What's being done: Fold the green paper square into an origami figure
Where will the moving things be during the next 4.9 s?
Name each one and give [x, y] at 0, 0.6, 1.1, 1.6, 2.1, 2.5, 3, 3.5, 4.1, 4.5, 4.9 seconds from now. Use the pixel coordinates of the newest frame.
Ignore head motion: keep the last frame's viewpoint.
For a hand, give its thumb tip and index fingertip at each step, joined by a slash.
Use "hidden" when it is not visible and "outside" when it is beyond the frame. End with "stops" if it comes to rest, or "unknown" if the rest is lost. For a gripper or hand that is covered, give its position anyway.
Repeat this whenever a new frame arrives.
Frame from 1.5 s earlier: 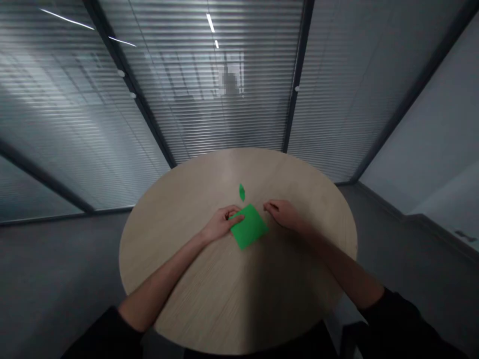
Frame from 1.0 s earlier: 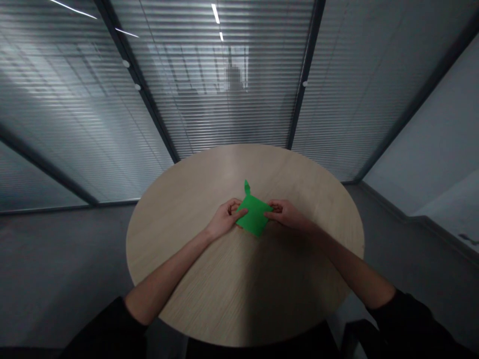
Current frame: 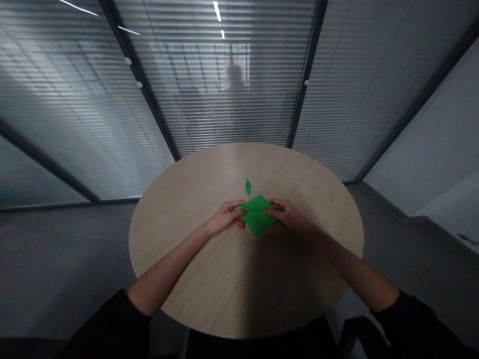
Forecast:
green paper square: [258, 214] [259, 210] [257, 222] [257, 208] [260, 201] [257, 203] [255, 213] [257, 211] [257, 214] stops
left hand: [250, 212]/[251, 212] [246, 204]/[250, 203] [246, 207]/[248, 207] [252, 202]/[249, 194] [260, 213]/[252, 206] [255, 210]/[252, 211] [253, 214]/[250, 214] [254, 209]/[252, 207] [257, 209]/[254, 206] [258, 209]/[256, 212] [257, 209]/[255, 203]
right hand: [263, 212]/[259, 207] [266, 209]/[264, 205] [267, 201]/[256, 214] [260, 212]/[258, 205] [260, 207]/[260, 201] [259, 210]/[261, 199] [259, 214]/[264, 214] [260, 211]/[264, 211] stops

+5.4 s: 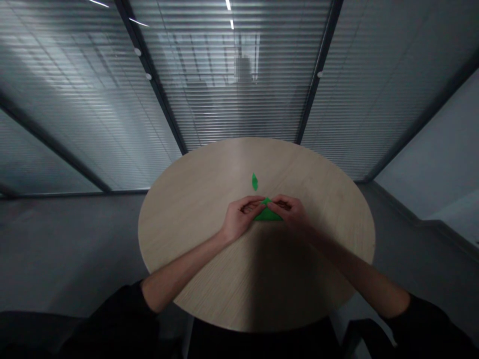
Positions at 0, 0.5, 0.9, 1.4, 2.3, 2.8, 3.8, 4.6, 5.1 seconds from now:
green paper square: [267, 212] [268, 212] [268, 212] [268, 212] [270, 215] [271, 212] [267, 219] [264, 215] [256, 204]
left hand: [266, 207]/[265, 200] [264, 205]/[266, 202] [264, 205]/[267, 201] [264, 206]/[267, 202] [271, 215]/[268, 213] [270, 215]/[266, 225] [271, 210]/[265, 215] [266, 207]/[259, 212] [252, 196]/[247, 201]
right hand: [267, 205]/[269, 208] [266, 204]/[270, 209] [267, 204]/[270, 209] [267, 204]/[269, 209] [267, 206]/[269, 211] [273, 200]/[275, 205] [267, 207]/[267, 211] [263, 217]/[263, 218] [269, 212]/[273, 215]

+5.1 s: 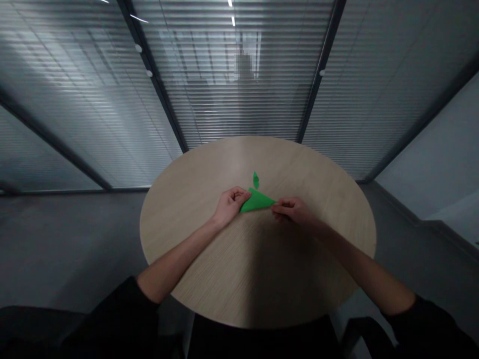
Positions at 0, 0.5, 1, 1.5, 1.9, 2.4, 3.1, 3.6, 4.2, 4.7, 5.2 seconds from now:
green paper square: [257, 201] [261, 209] [258, 205] [262, 209] [265, 215] [266, 214] [267, 211] stops
left hand: [253, 193]/[248, 199] [263, 201]/[256, 206] [257, 196]/[251, 201] [261, 200]/[254, 205] [266, 206]/[260, 211] [267, 204]/[262, 208] [263, 202]/[265, 200] [263, 202]/[265, 200] [266, 203]/[265, 199] [268, 202]/[263, 208] [270, 210]/[266, 212]
right hand: [270, 209]/[274, 213] [265, 213]/[269, 219] [272, 205]/[278, 212] [275, 196]/[273, 204] [266, 210]/[270, 216] [266, 208]/[271, 215] [267, 205]/[271, 212] [267, 205]/[271, 212] [266, 207]/[267, 213] [267, 206]/[270, 214] [269, 203]/[270, 209]

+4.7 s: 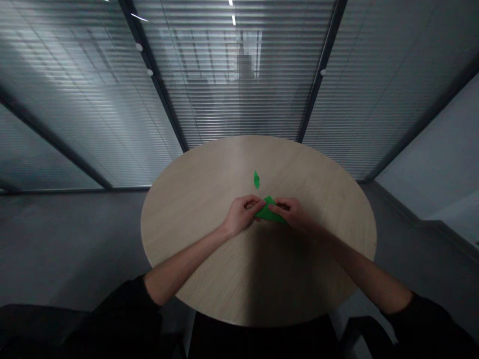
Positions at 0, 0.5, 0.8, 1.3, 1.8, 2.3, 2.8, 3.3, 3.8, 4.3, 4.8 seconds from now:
left hand: [269, 202]/[265, 208] [271, 210]/[267, 212] [269, 211]/[264, 218] [269, 207]/[265, 209] [271, 207]/[264, 212] [269, 208]/[269, 204] [269, 207]/[271, 205] [267, 211]/[270, 208] [273, 228]/[276, 227] [277, 246]/[274, 232] [280, 249]/[268, 232]
right hand: [268, 206]/[271, 214] [271, 204]/[271, 209] [274, 199]/[276, 207] [272, 202]/[275, 209] [269, 206]/[271, 212] [271, 202]/[272, 208] [272, 201]/[272, 207] [270, 206]/[271, 211] stops

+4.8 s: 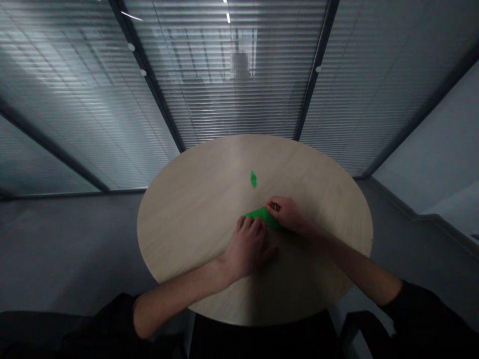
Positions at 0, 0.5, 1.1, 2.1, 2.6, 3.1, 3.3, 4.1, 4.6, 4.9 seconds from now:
left hand: [277, 247]/[266, 230] [285, 260]/[277, 232] [287, 259]/[279, 236] [286, 258]/[282, 237] [283, 260]/[272, 230] [282, 263]/[273, 228] [282, 261]/[271, 227] [282, 262]/[274, 230] [293, 265]/[278, 231] [294, 274]/[286, 240]

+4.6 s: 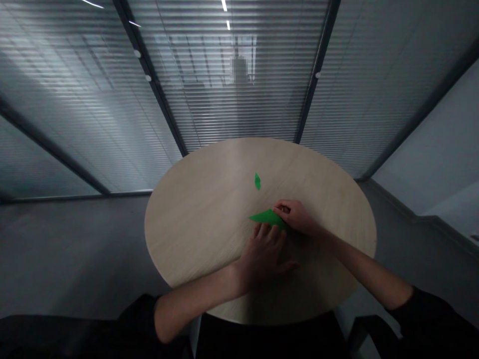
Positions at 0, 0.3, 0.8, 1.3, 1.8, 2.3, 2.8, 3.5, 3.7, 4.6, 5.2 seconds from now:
green paper square: [269, 217] [269, 218] [274, 220] [268, 208] [266, 204] [267, 206] [267, 213] [270, 216] stops
left hand: [300, 266]/[284, 233] [301, 275]/[292, 241] [267, 215]/[264, 223] [263, 205]/[260, 212] [258, 200]/[254, 208] [263, 206]/[260, 210] [264, 207]/[264, 213] stops
right hand: [274, 209]/[274, 213] [273, 209]/[275, 213] [272, 208]/[273, 212] [272, 214]/[279, 219] [275, 206]/[286, 216] [275, 206]/[278, 212] [275, 209]/[276, 213] [276, 211]/[275, 212] [277, 213]/[274, 211] [277, 208]/[275, 206] [278, 209]/[274, 205]

